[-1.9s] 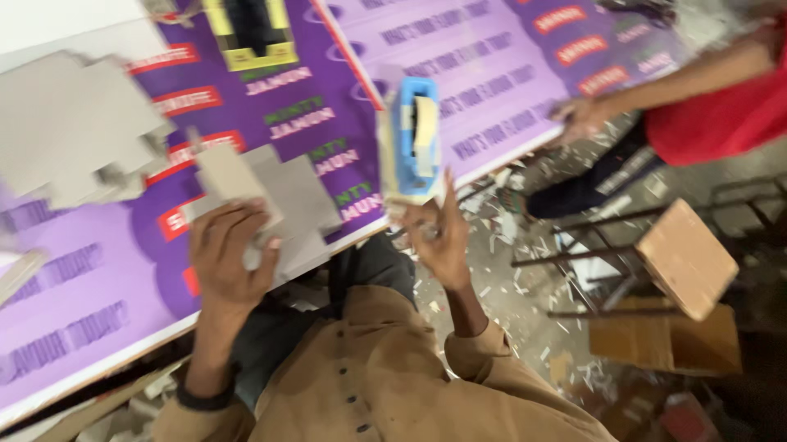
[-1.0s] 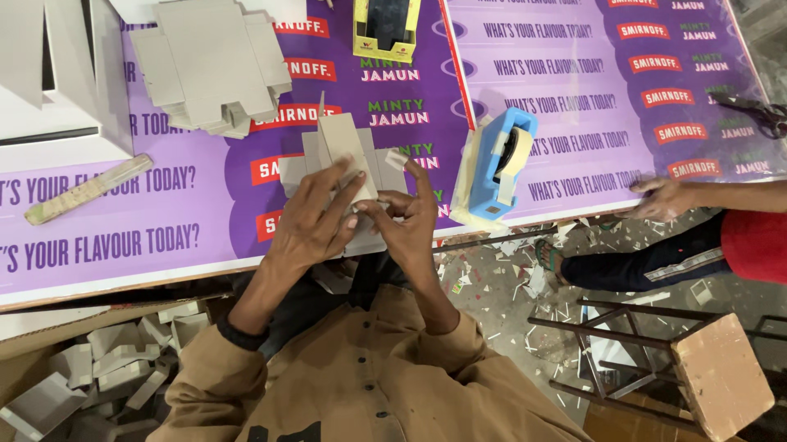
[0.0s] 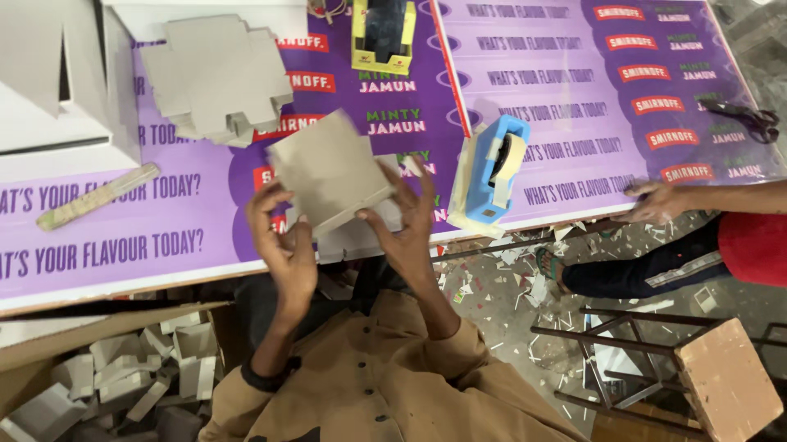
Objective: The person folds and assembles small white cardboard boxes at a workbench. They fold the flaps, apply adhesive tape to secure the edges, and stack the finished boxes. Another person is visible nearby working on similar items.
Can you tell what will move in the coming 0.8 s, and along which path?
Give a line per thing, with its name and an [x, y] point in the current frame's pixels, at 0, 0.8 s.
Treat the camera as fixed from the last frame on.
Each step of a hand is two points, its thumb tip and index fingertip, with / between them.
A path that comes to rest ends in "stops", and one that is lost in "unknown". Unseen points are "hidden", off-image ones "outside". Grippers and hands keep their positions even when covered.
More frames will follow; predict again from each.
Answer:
small grey-white cardboard box: [330, 172] [362, 164]
short strip of masking tape: [412, 166] [398, 183]
left hand: [307, 214]/[288, 185] [354, 207]/[354, 196]
right hand: [358, 213]/[411, 159] [367, 216]/[398, 169]

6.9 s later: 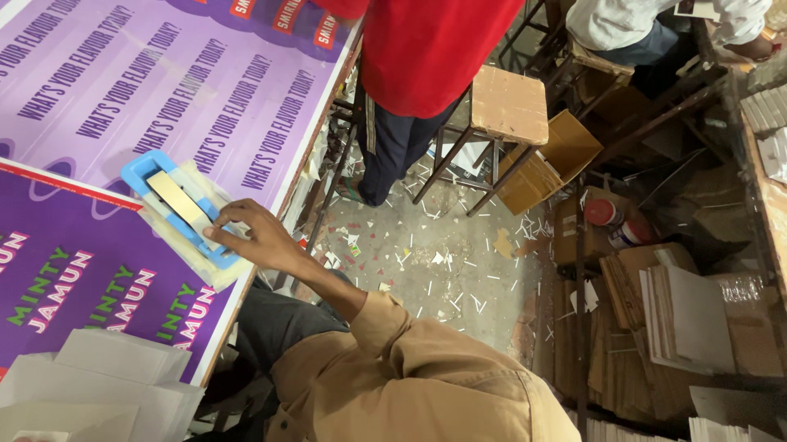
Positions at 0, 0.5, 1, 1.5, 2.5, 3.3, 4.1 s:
short strip of masking tape: hidden hidden hidden [226, 173] [35, 345] [54, 367] outside
right hand: [208, 238]/[217, 232] [216, 250]/[226, 253] [259, 237]/[257, 222] [223, 222]/[233, 171] [80, 437]/[41, 334] [112, 426]/[69, 365] outside

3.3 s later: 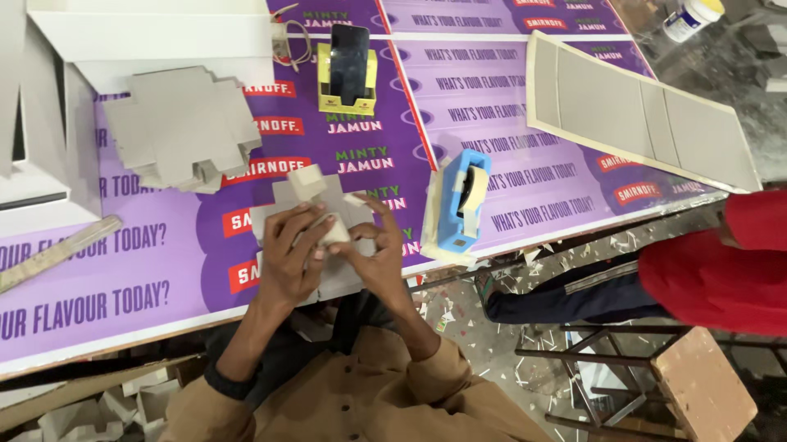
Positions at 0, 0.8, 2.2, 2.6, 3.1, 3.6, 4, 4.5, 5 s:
small grey-white cardboard box: [317, 206] [297, 218] [325, 205] [326, 204] [324, 201] [148, 338] hidden hidden hidden
small grey-white cardboard box: hidden hidden hidden hidden hidden [313, 230] [309, 232] [331, 254] [311, 242]
short strip of masking tape: [355, 199] [312, 234] [336, 235] hidden hidden hidden hidden hidden hidden
left hand: [326, 245]/[334, 218] [298, 259]/[295, 242] [313, 245]/[312, 225] [334, 248]/[333, 226] [335, 246]/[338, 226] [291, 270]/[270, 241] [282, 271]/[269, 248] [302, 258]/[308, 246] [265, 255]/[226, 233]
right hand: [333, 251]/[361, 205] [327, 264]/[321, 227] [335, 239]/[360, 200] [333, 245]/[358, 204] [320, 258]/[357, 212] [258, 331]/[284, 269] [338, 234]/[364, 202] [365, 249]/[358, 244] [357, 296]/[359, 281]

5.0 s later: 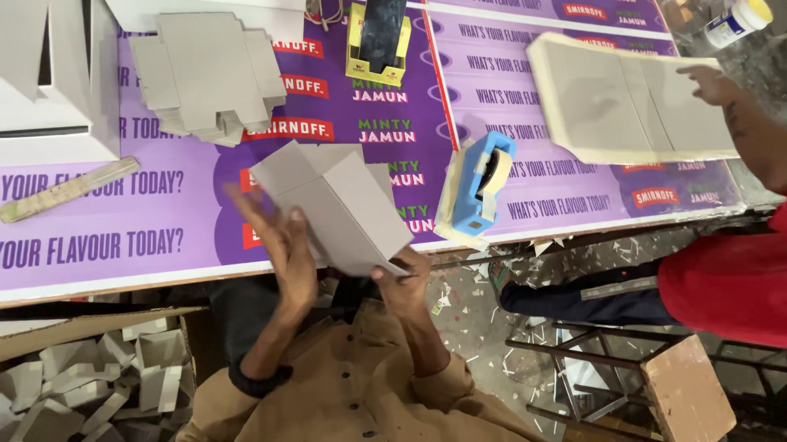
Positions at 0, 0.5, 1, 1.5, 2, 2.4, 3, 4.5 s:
small grey-white cardboard box: [334, 209] [357, 188] [350, 176] [350, 177] [346, 178] [344, 179] [344, 175] [343, 169]
left hand: [291, 215]/[252, 188] [340, 192]/[335, 154] [363, 216]/[366, 201] [361, 223]/[364, 206] [361, 225]/[364, 208] [358, 221]/[362, 205] [356, 214]/[363, 202] [354, 213]/[361, 202]
right hand: [374, 269]/[377, 253] [360, 229]/[358, 221] [370, 210]/[367, 217] [372, 221]/[382, 210] [373, 222]/[377, 213] [369, 223]/[379, 212] [495, 203]/[489, 204] [487, 234]/[525, 216]

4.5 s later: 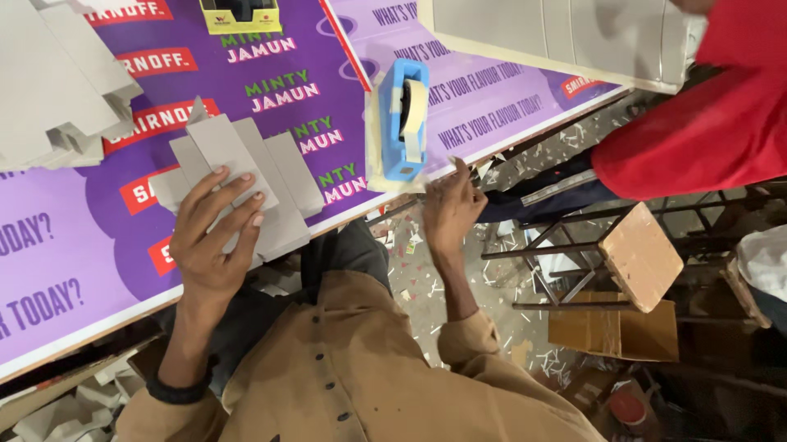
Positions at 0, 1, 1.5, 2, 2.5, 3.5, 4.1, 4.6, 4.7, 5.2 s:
small grey-white cardboard box: [229, 166] [238, 177] [232, 178] [237, 194] [235, 179] [244, 184] [235, 184] [267, 244] [252, 217] [231, 162]
short strip of masking tape: [456, 163] [305, 154] [289, 159] [323, 201] [293, 189] [262, 216] hidden hidden hidden hidden
left hand: [257, 214]/[259, 200] [274, 240]/[260, 188] [253, 226]/[246, 199] [219, 251]/[192, 231] [254, 235]/[243, 224] [267, 240]/[262, 209] [263, 241]/[254, 216] [271, 245]/[259, 205] [243, 221]/[214, 186] [261, 212]/[247, 187]
right hand: [426, 188]/[458, 161] [283, 212]/[315, 156] [268, 217]/[291, 158] [265, 245]/[296, 181] [272, 227]/[284, 169] [275, 227]/[292, 185] [267, 245]/[283, 201] [309, 237]/[302, 204] [298, 222]/[304, 181] [268, 193]/[259, 188]

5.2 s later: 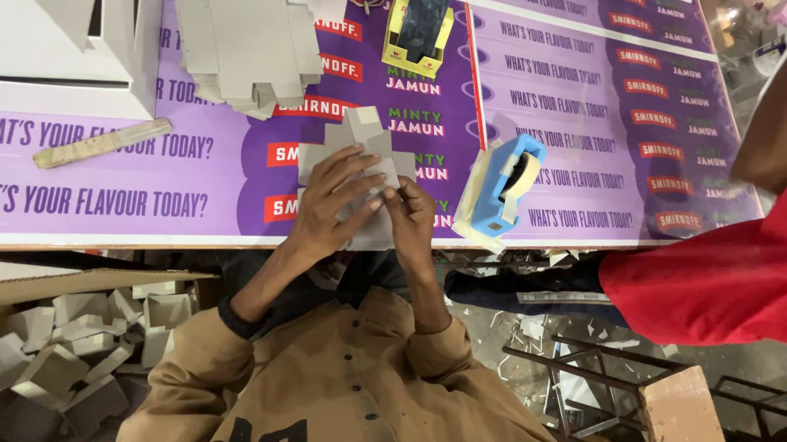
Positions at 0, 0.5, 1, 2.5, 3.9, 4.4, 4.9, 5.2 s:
small grey-white cardboard box: [370, 153] [369, 153] [366, 152] [364, 148] [369, 158] [371, 157] [348, 172] [375, 165]
short strip of masking tape: hidden hidden hidden [554, 189] [433, 158] [418, 162] [426, 178] [399, 193]
left hand: [376, 201]/[378, 177] [373, 194]/[378, 177] [372, 196]/[375, 178] [369, 190]/[372, 177] [371, 218]/[379, 180] [363, 196]/[374, 165] [323, 202]/[303, 183] [359, 211]/[354, 190]
right hand: [384, 188]/[377, 182] [390, 195]/[387, 183] [381, 198]/[384, 185] [513, 202]/[557, 191] [379, 201]/[437, 156] [368, 203]/[414, 159] [370, 217]/[412, 173] [378, 209]/[404, 166]

